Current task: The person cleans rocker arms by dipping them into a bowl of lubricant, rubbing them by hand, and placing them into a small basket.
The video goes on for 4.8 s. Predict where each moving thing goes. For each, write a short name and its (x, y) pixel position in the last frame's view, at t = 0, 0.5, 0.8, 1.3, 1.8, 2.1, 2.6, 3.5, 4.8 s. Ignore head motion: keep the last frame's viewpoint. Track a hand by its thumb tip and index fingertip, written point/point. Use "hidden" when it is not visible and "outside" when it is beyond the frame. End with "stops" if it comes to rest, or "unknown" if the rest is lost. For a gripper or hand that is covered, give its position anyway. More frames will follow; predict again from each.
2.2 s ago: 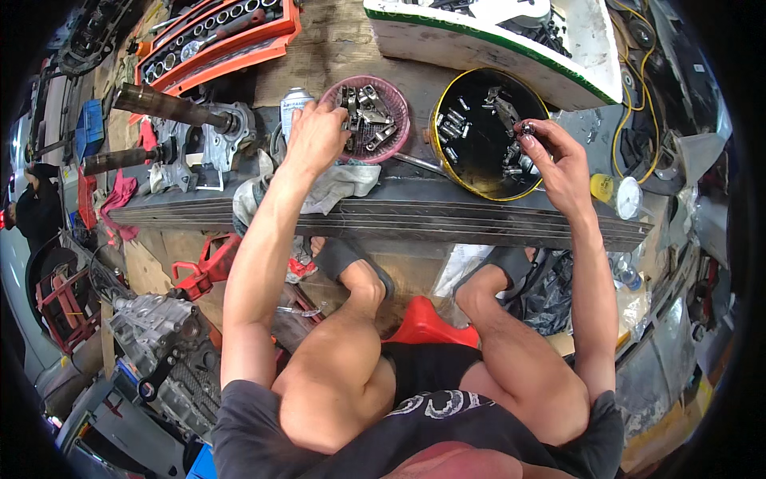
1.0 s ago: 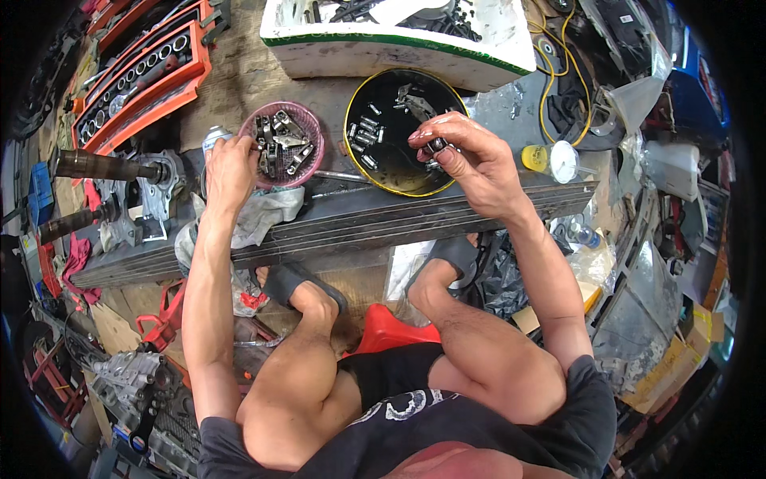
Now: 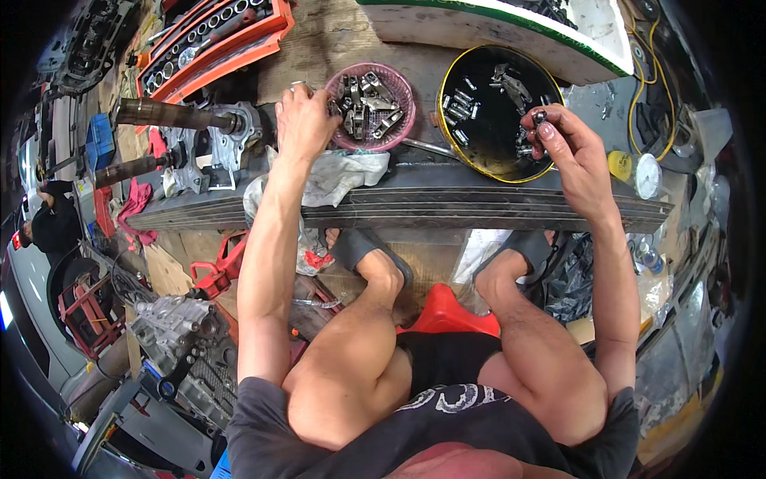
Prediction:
small cylindrical metal lash adjuster: (540, 119) (539, 120) (537, 123) (525, 133) (524, 144) (523, 146) (510, 143) (507, 147) (495, 178)
metal rocker arm: hidden (342, 110) (374, 91) (429, 111) (495, 140) (492, 143) (494, 146) (490, 146) (486, 156)
left hand: (334, 114)/(327, 95) (343, 122)/(338, 101) (382, 109)/(369, 68) (428, 129)/(422, 84) (485, 141)/(480, 114) (487, 161)/(478, 120) (489, 163)/(487, 120) (489, 161)/(484, 131) (468, 160)/(485, 141)
right hand: (543, 126)/(527, 122) (543, 129)/(525, 121) (540, 133)/(521, 122) (528, 141)/(509, 132) (523, 154)/(510, 137) (520, 157)/(513, 134) (513, 161)/(512, 140) (506, 163)/(511, 152) (509, 168)/(503, 143)

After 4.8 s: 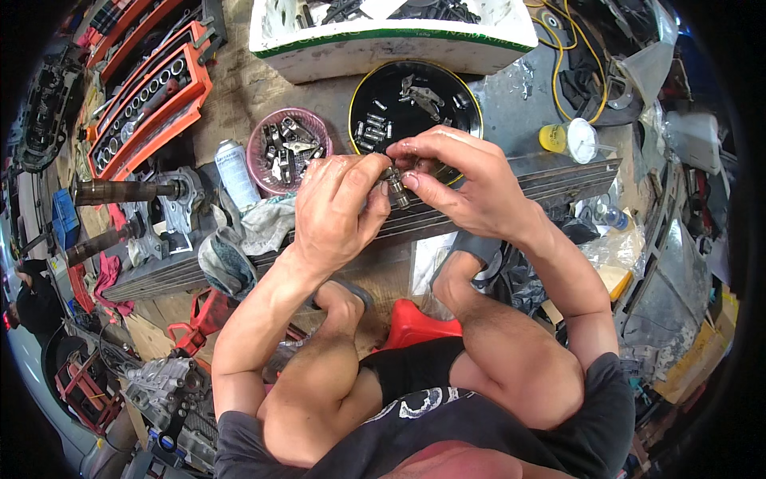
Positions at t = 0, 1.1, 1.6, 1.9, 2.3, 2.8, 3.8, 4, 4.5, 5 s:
small cylindrical metal lash adjuster: (399, 193) (399, 209) (389, 179) (400, 196) (411, 204) (412, 203) (418, 200) (418, 196) (425, 193) (427, 191)
metal rocker arm: (385, 175) (382, 193) (375, 177) (389, 197) (396, 206) (395, 206) (400, 206) stops
left hand: (373, 182)/(380, 162) (382, 199)/(386, 174) (372, 193)/(361, 166) (381, 207)/(369, 191) (382, 220)/(378, 192) (381, 216)/(378, 189) (393, 224)/(382, 190) (397, 231)/(388, 180) (382, 223)/(388, 181) (389, 223)/(389, 178)
right hand: (408, 180)/(399, 158) (406, 195)/(409, 178) (403, 207)/(398, 171) (409, 211)/(396, 182) (417, 210)/(403, 189) (419, 214)/(409, 189) (428, 208)/(407, 188) (428, 205)/(410, 186) stops

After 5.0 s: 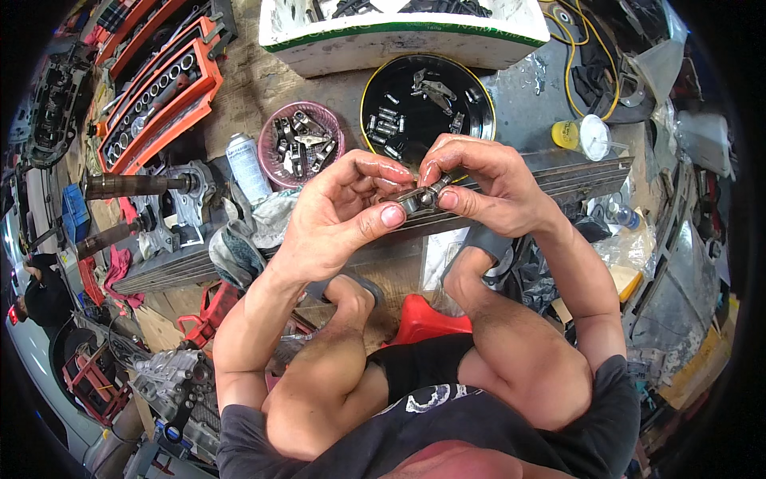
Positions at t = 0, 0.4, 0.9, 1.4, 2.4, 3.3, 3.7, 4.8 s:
small cylindrical metal lash adjuster: (438, 186) (437, 188) (417, 182) (416, 176) hidden hidden hidden hidden
metal rocker arm: (415, 201) (412, 197) (383, 179) (392, 173) hidden hidden hidden hidden
left hand: (400, 217)/(399, 172) (392, 207)/(396, 171) (357, 165)/(393, 154) (371, 166)/(397, 153) (296, 155)/(293, 151) (303, 156)/(290, 153) (246, 143)/(239, 142) (294, 173)/(282, 152)
right hand: (438, 205)/(426, 182) (439, 205)/(427, 182) (431, 199)/(407, 168) (424, 192)/(413, 172) (460, 90)/(461, 89) (407, 121)/(416, 109) (407, 124)/(418, 118) (419, 157)/(412, 129)

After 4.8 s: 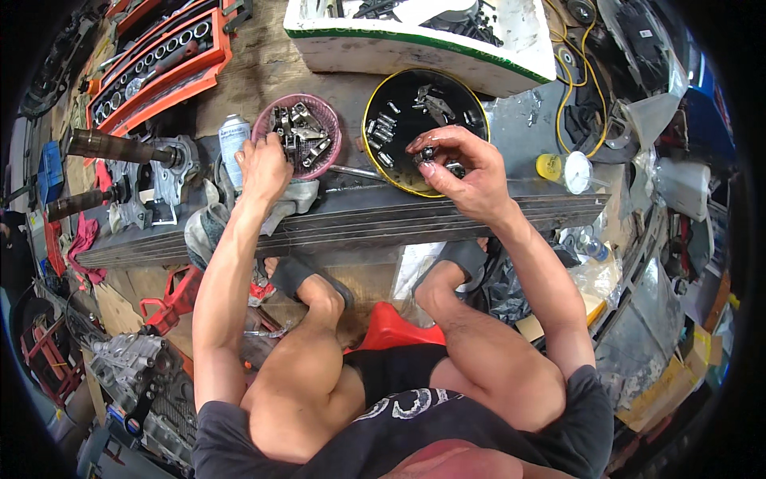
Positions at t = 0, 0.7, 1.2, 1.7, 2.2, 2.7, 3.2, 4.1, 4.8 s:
metal rocker arm: hidden (279, 140) (358, 144) (403, 157) (401, 151) (402, 145) (400, 152) stops
left hand: (282, 166)/(275, 142) (289, 141)/(285, 134) (332, 128)/(353, 138) (377, 149)/(396, 145) (393, 166)/(400, 143) (388, 150)/(397, 135) (394, 152)/(397, 136) (400, 163)/(391, 146) (394, 155)/(393, 139)
right hand: (422, 167)/(421, 139) (422, 175)/(425, 154) (416, 167)/(419, 142) (420, 166)/(428, 139) (422, 166)/(429, 137) (419, 165)/(429, 142) (417, 164)/(431, 151) (414, 178)/(419, 152) (422, 162)/(426, 138)

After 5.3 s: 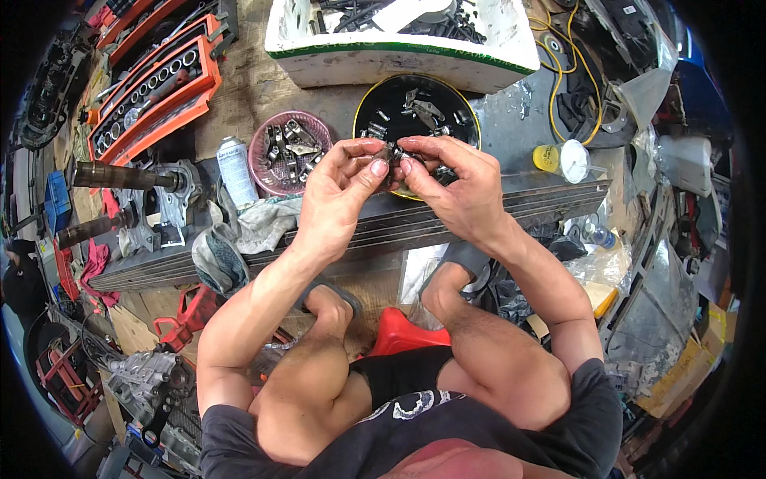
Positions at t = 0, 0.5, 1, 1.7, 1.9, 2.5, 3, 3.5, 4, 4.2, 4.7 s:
small cylindrical metal lash adjuster: (401, 157) (387, 162) (389, 176) (399, 194) (397, 195) (404, 204) (426, 231) (423, 215) (401, 176) (403, 179) (408, 181)
metal rocker arm: (385, 158) (372, 163) (370, 164) (385, 176) (384, 177) (389, 186) (413, 214) (405, 199) (386, 179) (388, 183) (395, 183)
left hand: (380, 163)/(378, 145) (381, 172)/(371, 148) (373, 174)/(371, 152) (387, 187)/(391, 161) (385, 188)/(389, 162) (388, 198)/(394, 173) (405, 228)/(417, 204) (400, 212)/(410, 189) (384, 191)/(383, 166) (388, 198)/(385, 169) (388, 201)/(386, 169)
right hand: (406, 166)/(405, 142) (394, 173)/(395, 150) (398, 172)/(388, 159) (410, 183)/(410, 165) (406, 184)/(406, 168) (416, 192)/(408, 162) (424, 191)/(409, 181) (434, 201)/(419, 176) (408, 197)/(400, 171) (411, 191)/(405, 167) (415, 189)/(406, 167)

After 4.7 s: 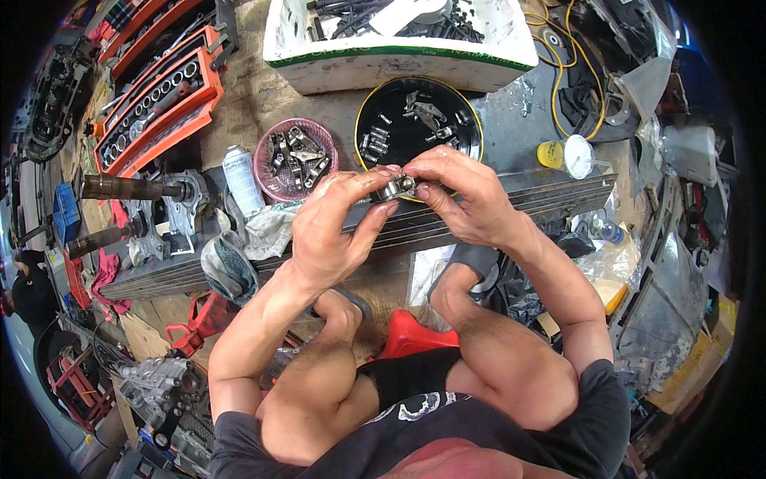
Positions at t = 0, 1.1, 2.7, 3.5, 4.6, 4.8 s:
metal rocker arm: (395, 187) (378, 173) hidden hidden hidden hidden
left hand: (389, 206)/(385, 174) (370, 174)/(374, 161) (264, 165)/(260, 162) (280, 162)/(274, 157) stops
right hand: (416, 192)/(406, 171) (407, 205)/(399, 171) (442, 134)/(446, 128) (385, 130)/(389, 127) (422, 168)/(427, 140) (424, 165)/(427, 135)

